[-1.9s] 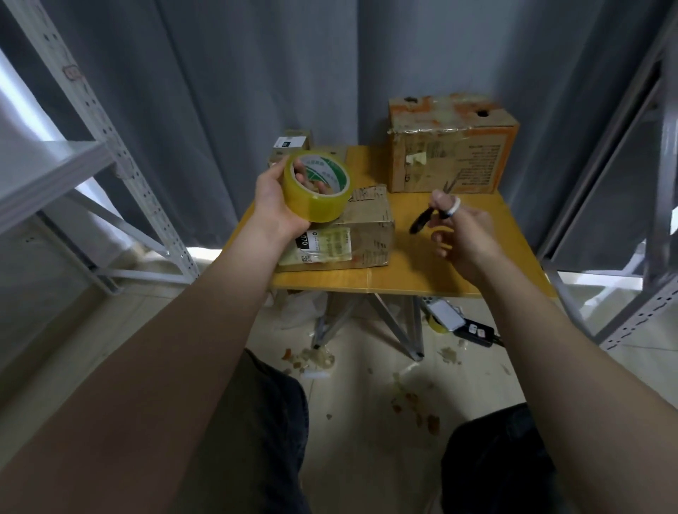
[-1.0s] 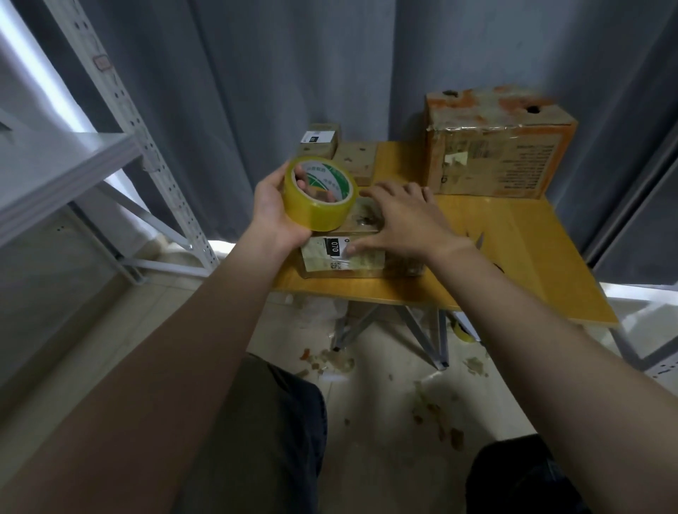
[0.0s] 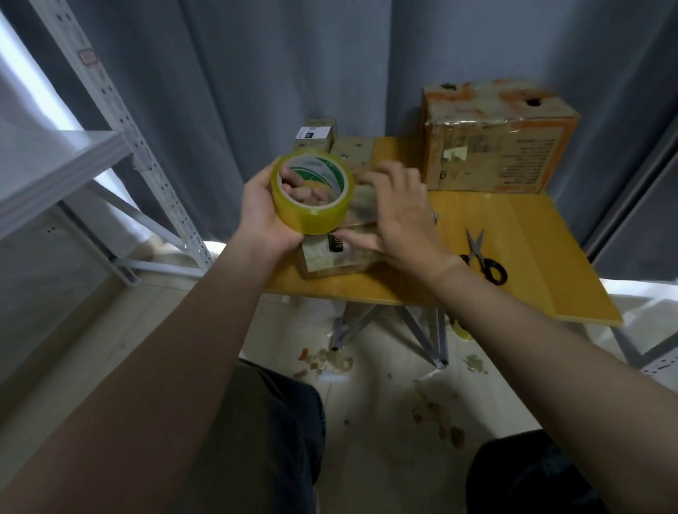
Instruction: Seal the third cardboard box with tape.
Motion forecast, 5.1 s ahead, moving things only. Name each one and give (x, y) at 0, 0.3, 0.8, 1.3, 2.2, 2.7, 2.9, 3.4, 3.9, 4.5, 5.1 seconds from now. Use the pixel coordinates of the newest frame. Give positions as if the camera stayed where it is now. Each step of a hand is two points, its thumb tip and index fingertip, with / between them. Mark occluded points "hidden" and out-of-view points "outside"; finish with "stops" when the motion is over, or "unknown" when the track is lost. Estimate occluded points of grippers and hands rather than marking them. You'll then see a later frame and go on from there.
yellow packing tape roll: (311, 193) (408, 169) (505, 177) (515, 183) (515, 210) stops
medium brown cardboard box with 070 shipping label: (360, 231) (369, 224) (369, 224) (369, 224) (386, 197) (410, 155) (411, 160) (404, 164) (407, 157) (406, 162) (405, 172)
left hand: (292, 164)/(293, 173) (406, 123)/(414, 123) (533, 136)/(548, 133) (537, 129)/(544, 122) (418, 180)/(410, 129) (420, 106)/(378, 99) (411, 105)/(377, 98) (390, 112)/(371, 101) (385, 114)/(366, 89) (394, 128)/(367, 105) (375, 142)/(356, 99)
right hand: (335, 228)/(370, 181) (428, 145)/(430, 143) (554, 137)/(550, 136) (551, 143)/(554, 142) (458, 150)/(464, 145) (438, 100)/(435, 122) (427, 107)/(433, 126) (445, 115)/(434, 135) (438, 107)/(428, 113) (421, 114)/(434, 119) (437, 124)/(407, 151)

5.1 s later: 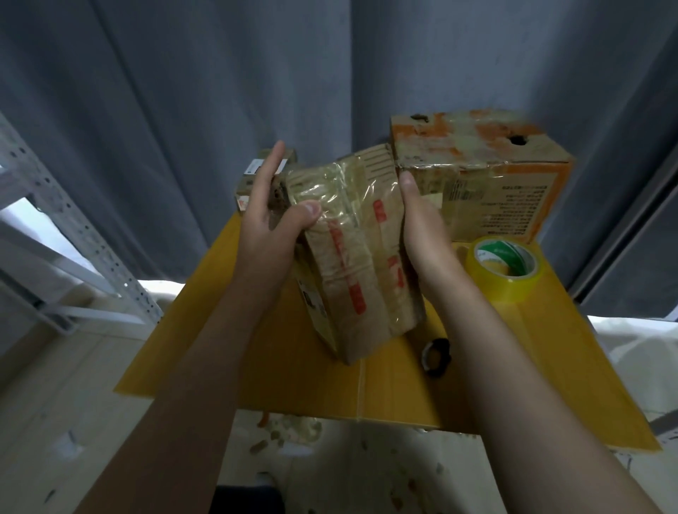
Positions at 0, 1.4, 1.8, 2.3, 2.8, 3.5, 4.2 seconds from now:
medium brown cardboard box with 070 shipping label: (353, 252) (366, 262) (351, 255) (349, 265) (359, 269) (350, 254) (348, 262)
left hand: (315, 204)/(287, 145) (354, 196)/(282, 148) (311, 184)/(284, 155) (357, 183)/(300, 161) (336, 189)/(308, 178) (307, 182)/(289, 161) (314, 194)/(300, 193)
right hand: (402, 174)/(365, 205) (445, 165)/(430, 222) (396, 180)/(367, 194) (373, 158)/(382, 163) (394, 167)/(402, 198) (404, 187)/(388, 215) (372, 218)/(378, 213)

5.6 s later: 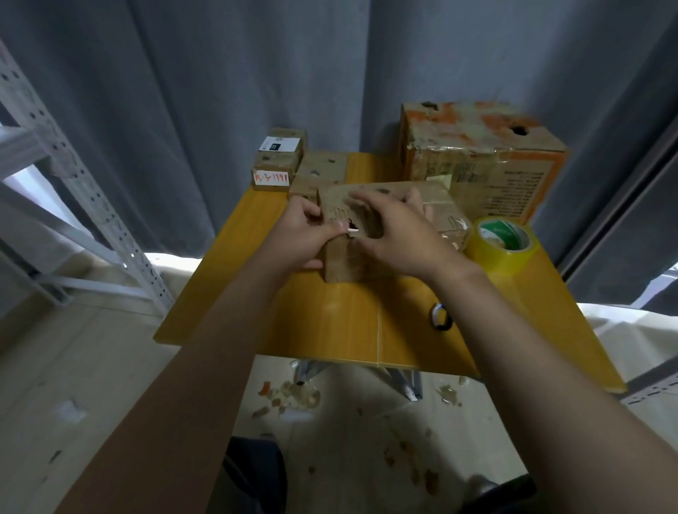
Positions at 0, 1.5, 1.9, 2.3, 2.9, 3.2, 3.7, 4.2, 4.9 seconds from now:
yellow packing tape roll: (501, 246) (488, 182) (407, 221) (385, 236) (378, 241) (371, 264) (373, 284) (349, 296) (353, 308)
left hand: (347, 218)/(324, 214) (548, 190)/(533, 192) (450, 228)/(456, 213) (412, 235)/(418, 229) (408, 223)/(409, 239) (397, 234)/(395, 251) (397, 241)/(398, 252) (359, 243)/(359, 275) (364, 253)/(362, 279)
right hand: (351, 236)/(349, 189) (539, 154)/(550, 102) (435, 166)/(432, 165) (411, 180)/(410, 181) (412, 183)/(409, 188) (399, 197)/(403, 207) (391, 208)/(392, 213) (364, 188)/(370, 192) (351, 169)/(357, 175)

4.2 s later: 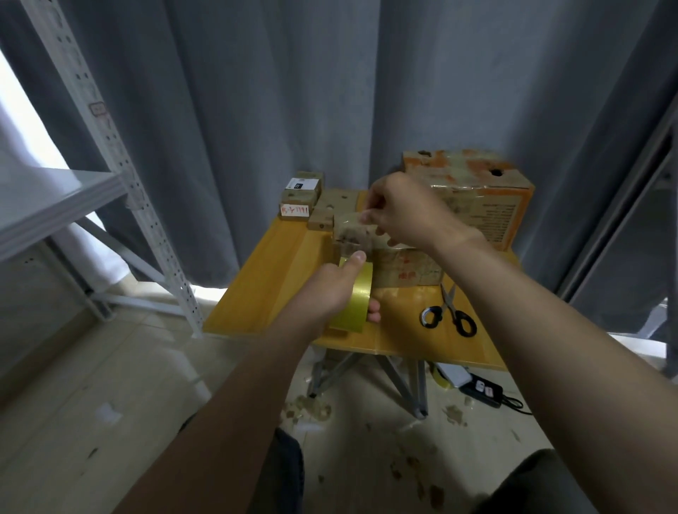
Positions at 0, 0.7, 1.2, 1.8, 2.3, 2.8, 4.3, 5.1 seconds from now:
yellow packing tape roll: (353, 296) (356, 305) (355, 305) (355, 305) (335, 320) (343, 330) (353, 329) (350, 331)
black-handled scissors: (449, 311) (449, 311) (449, 311) (449, 311) (449, 311) (449, 311) (426, 293) (402, 270)
left hand: (359, 251)/(359, 275) (364, 261)/(364, 284) (361, 263)/(362, 287) (356, 270)/(362, 282) (337, 278)/(345, 293) (347, 290)/(352, 304) (352, 289)/(355, 292) (349, 294)/(357, 298)
right hand: (362, 213)/(367, 216) (357, 202)/(361, 206) (355, 212)/(358, 196) (320, 226)/(339, 206) (305, 237)/(324, 215) (307, 231)/(323, 210) (423, 301)/(438, 309) (409, 287)/(419, 286)

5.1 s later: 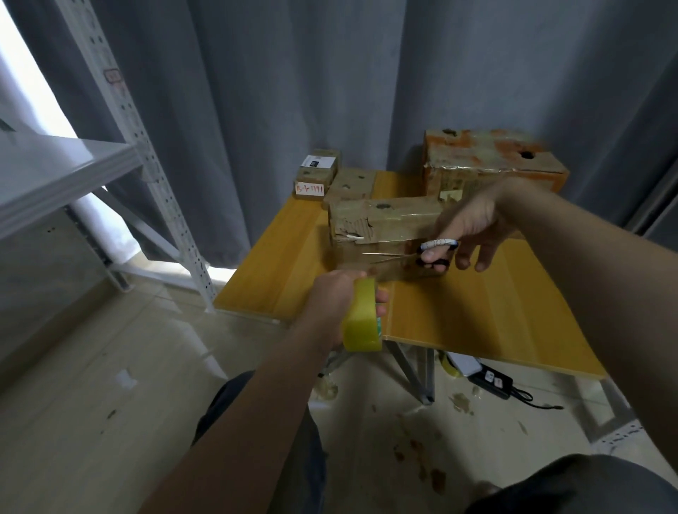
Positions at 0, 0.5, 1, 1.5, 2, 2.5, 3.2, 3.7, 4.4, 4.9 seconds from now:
yellow packing tape roll: (361, 315) (364, 315) (356, 323) (351, 353) (353, 363) (353, 366) (378, 373) (368, 393) (378, 365) (393, 300)
black-handled scissors: (420, 254) (408, 257) (410, 261) (410, 273) (412, 294) (403, 321) (474, 303) stops
left hand: (362, 277)/(371, 282) (367, 275)/(374, 282) (368, 286)/(370, 296) (374, 315)/(370, 333) (382, 325)/(376, 338) (378, 323)/(378, 340) (416, 335)/(413, 345) (403, 362)/(401, 369) (407, 331)/(406, 329) (412, 271)/(398, 250)
right hand: (426, 273)/(437, 273) (415, 274)/(419, 271) (414, 275)/(420, 275) (411, 287)/(421, 285) (415, 322)/(411, 288) (409, 359)/(404, 306) (418, 211)/(420, 220) (326, 257)/(341, 221) (373, 211)/(372, 208) (388, 254)/(390, 257)

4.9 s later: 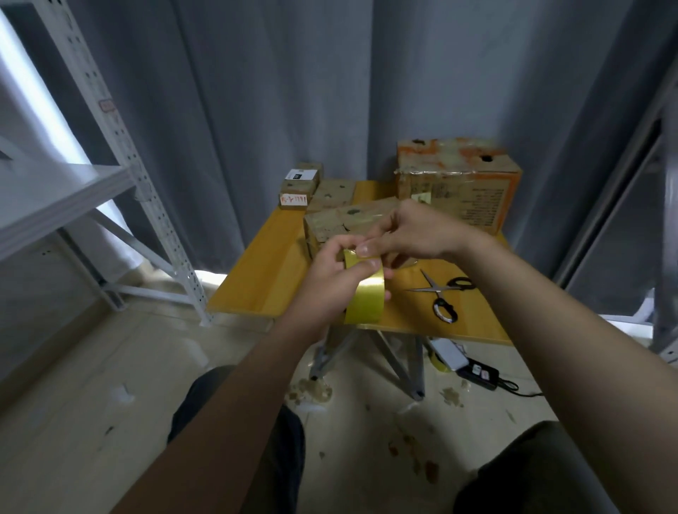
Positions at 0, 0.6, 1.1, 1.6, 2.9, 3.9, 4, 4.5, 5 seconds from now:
yellow packing tape roll: (364, 287) (365, 275) (361, 296) (362, 307) (364, 303) (361, 303) (361, 303) (361, 270) (337, 222)
medium brown cardboard box with 070 shipping label: (355, 227) (355, 227) (355, 227) (355, 227) (355, 227) (355, 227) (355, 227) (361, 227) (358, 205)
left hand: (378, 260)/(367, 243) (376, 242)/(362, 236) (363, 261)/(363, 265) (366, 271)/(361, 273) (364, 263)/(363, 269) (330, 250)/(300, 259) (323, 258)/(283, 235) (335, 238)/(311, 207) (309, 204)/(308, 212)
right hand: (357, 247)/(360, 251) (355, 222)/(355, 221) (345, 170)/(347, 172) (327, 178)/(330, 179) (314, 204)/(317, 217) (353, 263)/(363, 276) (352, 264)/(356, 284) (362, 232)/(353, 266) (338, 203)/(330, 220)

